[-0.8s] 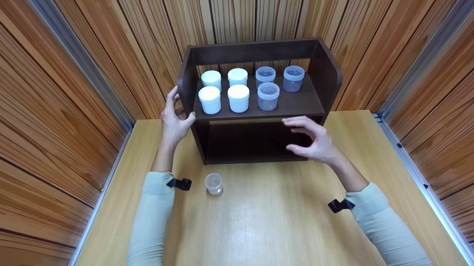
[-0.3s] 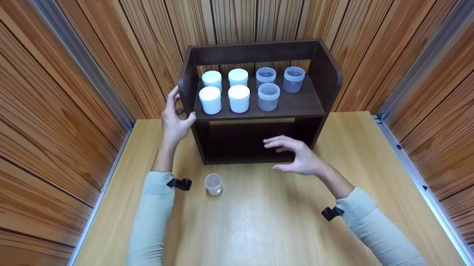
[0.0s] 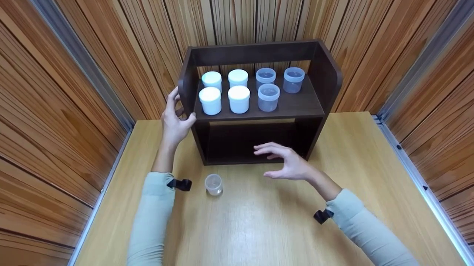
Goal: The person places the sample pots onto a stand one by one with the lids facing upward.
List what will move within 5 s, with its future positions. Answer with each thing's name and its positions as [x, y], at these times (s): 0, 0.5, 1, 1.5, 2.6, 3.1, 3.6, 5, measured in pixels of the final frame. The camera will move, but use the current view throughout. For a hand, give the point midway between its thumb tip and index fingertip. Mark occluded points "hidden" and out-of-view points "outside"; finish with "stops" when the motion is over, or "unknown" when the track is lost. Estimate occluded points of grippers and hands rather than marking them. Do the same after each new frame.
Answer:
translucent plastic sample pot: [214, 185] [214, 185] [214, 185] [214, 185] [214, 184] [214, 185] [217, 178] [242, 162]
right hand: [262, 165] [246, 172] [236, 175] [229, 180] [216, 187] [216, 187] [220, 181] [244, 166]

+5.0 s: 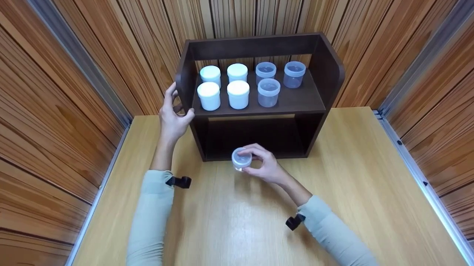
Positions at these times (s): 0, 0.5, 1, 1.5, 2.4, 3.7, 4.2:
translucent plastic sample pot: [241, 159] [252, 154] [269, 145] [286, 129] [299, 94] [298, 91] [297, 91]
right hand: [244, 162] [254, 158] [271, 148] [288, 132] [302, 95] [299, 89] [299, 89]

